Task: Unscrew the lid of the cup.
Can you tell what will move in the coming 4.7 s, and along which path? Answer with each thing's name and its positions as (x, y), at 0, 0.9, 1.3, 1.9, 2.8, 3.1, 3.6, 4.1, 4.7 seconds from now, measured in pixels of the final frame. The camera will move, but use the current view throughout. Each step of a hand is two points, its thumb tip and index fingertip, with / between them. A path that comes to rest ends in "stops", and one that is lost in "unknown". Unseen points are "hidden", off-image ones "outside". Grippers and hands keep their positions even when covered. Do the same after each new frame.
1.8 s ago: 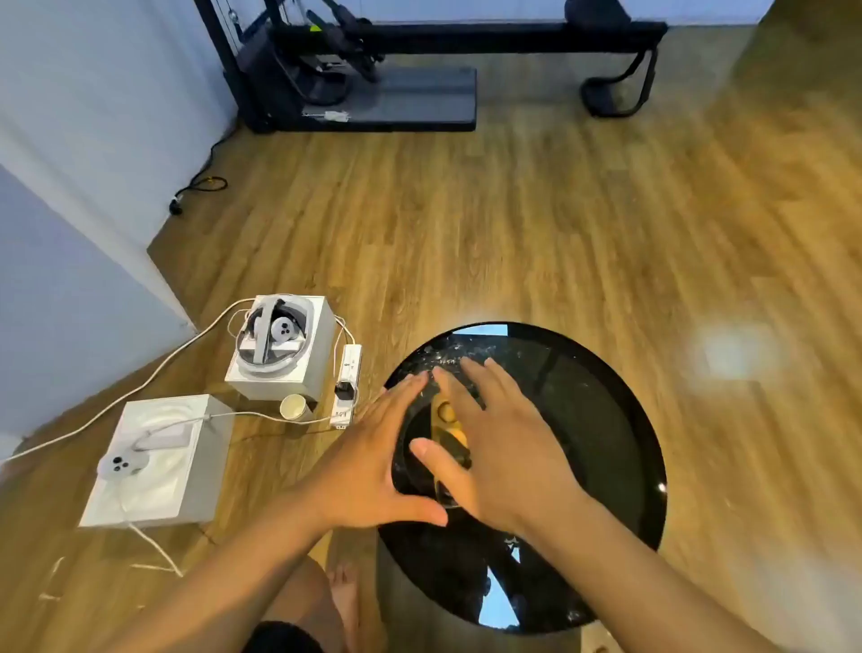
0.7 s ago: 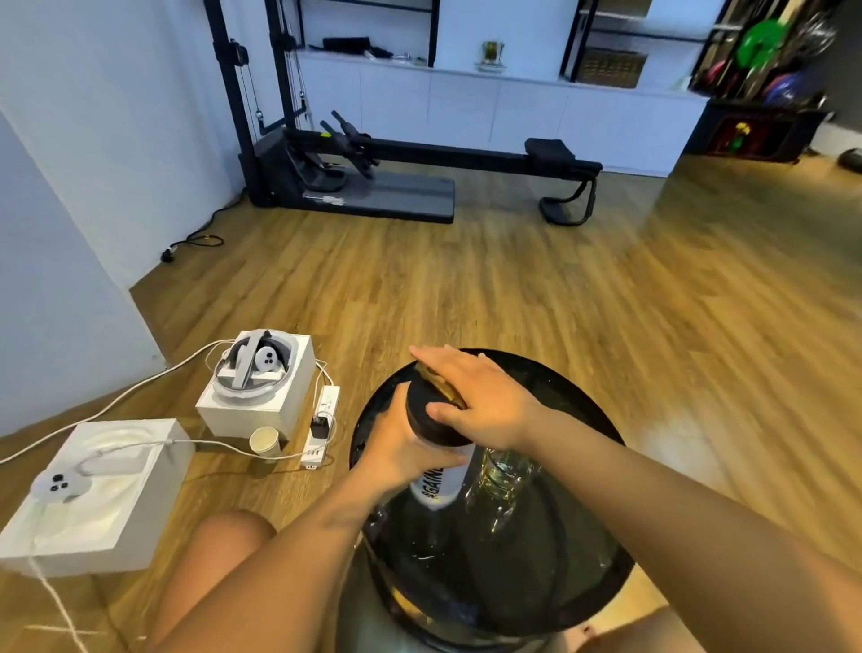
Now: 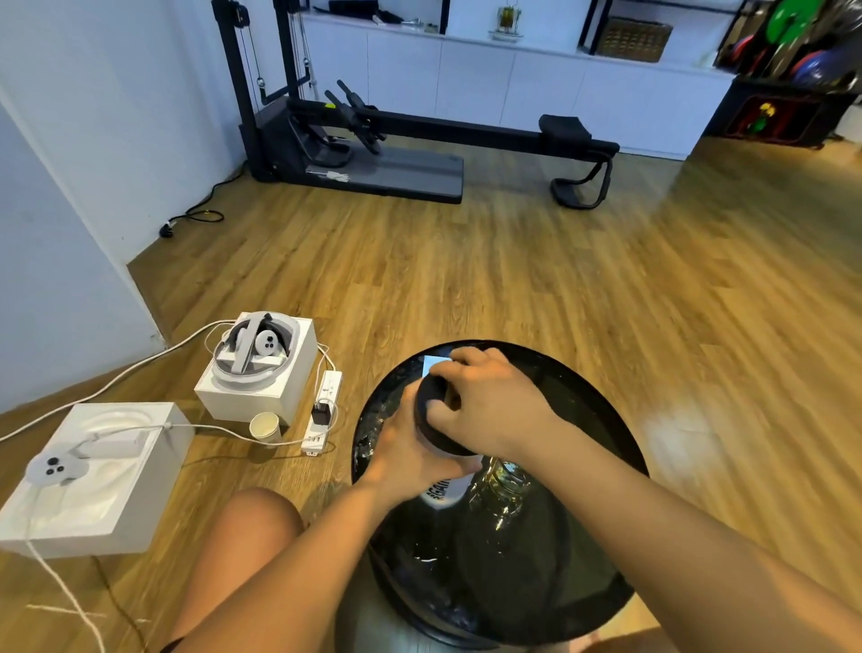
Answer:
left hand: (480, 467)/(439, 387) (478, 466)/(438, 395) (486, 466)/(446, 401) (491, 467)/(442, 396) (490, 466)/(446, 394) (492, 469)/(443, 395) (492, 468)/(450, 402) (493, 466)/(452, 395) (495, 467)/(448, 395)
right hand: (428, 404)/(429, 373) (408, 399)/(426, 367) (411, 407)/(425, 360) (412, 415)/(419, 388) (427, 424)/(422, 407) (421, 414)/(439, 368) (404, 421)/(417, 412) (399, 423)/(393, 390) (419, 410)/(417, 371)

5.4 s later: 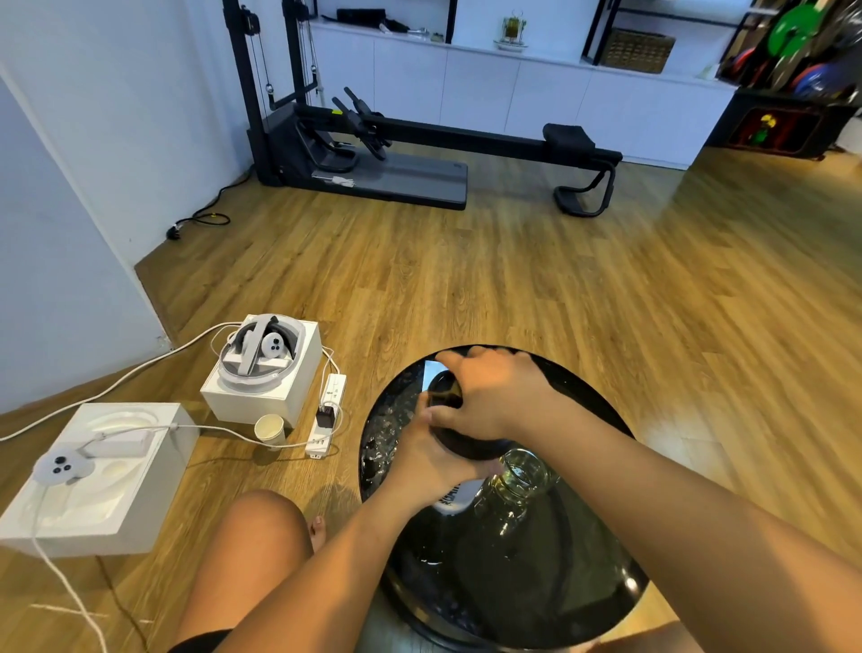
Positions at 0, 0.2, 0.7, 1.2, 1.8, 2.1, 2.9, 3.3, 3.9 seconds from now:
left hand: (500, 471)/(457, 412) (506, 471)/(457, 393) (502, 471)/(465, 406) (495, 473)/(461, 395) (503, 475)/(467, 397) (503, 472)/(461, 389) (508, 471)/(461, 394) (505, 473)/(464, 406) (505, 473)/(464, 398)
right hand: (421, 410)/(431, 352) (386, 436)/(378, 374) (413, 410)/(413, 369) (432, 424)/(436, 387) (429, 421)/(441, 417) (435, 425)/(434, 394) (436, 444)/(421, 391) (430, 436)/(412, 381) (434, 430)/(423, 359)

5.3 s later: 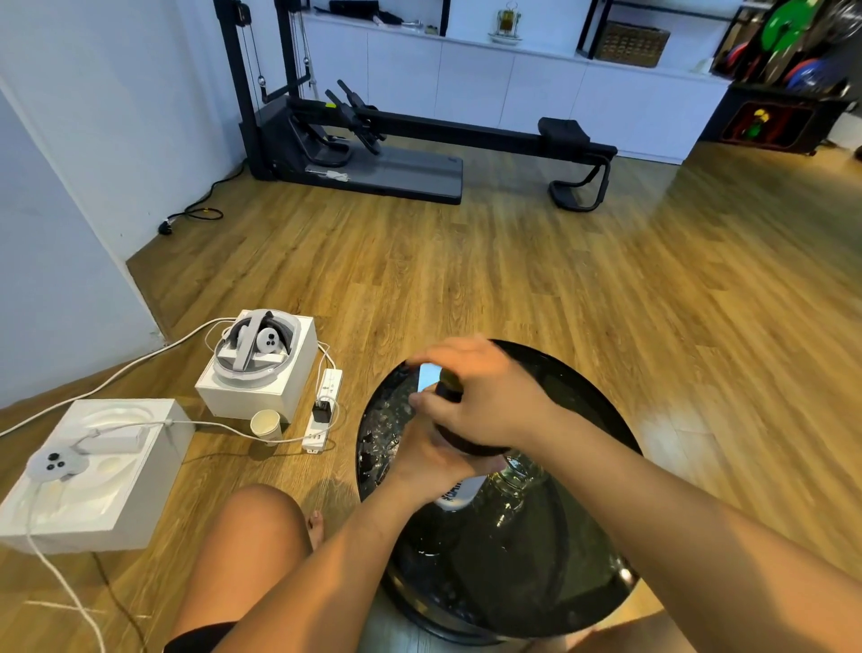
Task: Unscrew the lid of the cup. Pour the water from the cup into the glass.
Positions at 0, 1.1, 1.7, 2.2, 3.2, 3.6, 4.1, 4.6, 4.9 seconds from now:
translucent plastic shaker cup: (459, 473) (460, 474) (461, 473) (469, 448) (485, 441) (474, 424) (457, 420) stops
black lid with yellow cap: (473, 409) (474, 411) (474, 411) (508, 369) (586, 500) stops
left hand: (504, 466)/(465, 400) (509, 468)/(463, 390) (504, 467)/(462, 388) (506, 467)/(463, 389) (512, 476)/(481, 381) (495, 473)/(492, 373) (475, 469)/(499, 380) stops
right hand: (414, 401)/(415, 358) (415, 407)/(400, 364) (436, 420)/(422, 360) (496, 404)/(496, 324) (552, 505)/(573, 459) (558, 506)/(576, 470) stops

